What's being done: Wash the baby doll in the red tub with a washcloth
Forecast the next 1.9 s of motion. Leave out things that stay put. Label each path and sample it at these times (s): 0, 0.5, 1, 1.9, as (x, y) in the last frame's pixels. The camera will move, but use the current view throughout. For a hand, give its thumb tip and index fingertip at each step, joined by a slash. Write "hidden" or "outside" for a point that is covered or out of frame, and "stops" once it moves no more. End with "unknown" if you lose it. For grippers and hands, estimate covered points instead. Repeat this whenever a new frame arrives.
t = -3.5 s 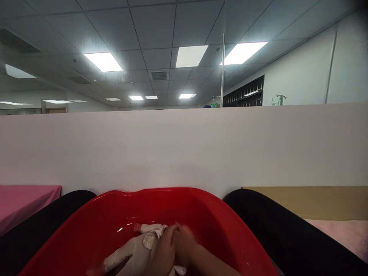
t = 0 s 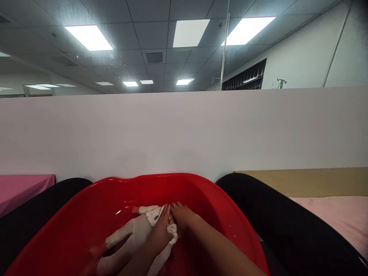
white washcloth with blue patch: (166, 226) (169, 226) (167, 234) (157, 226)
left hand: (169, 238)/(169, 206) (170, 227)/(171, 202) (167, 236)/(168, 210) (158, 228)/(162, 215)

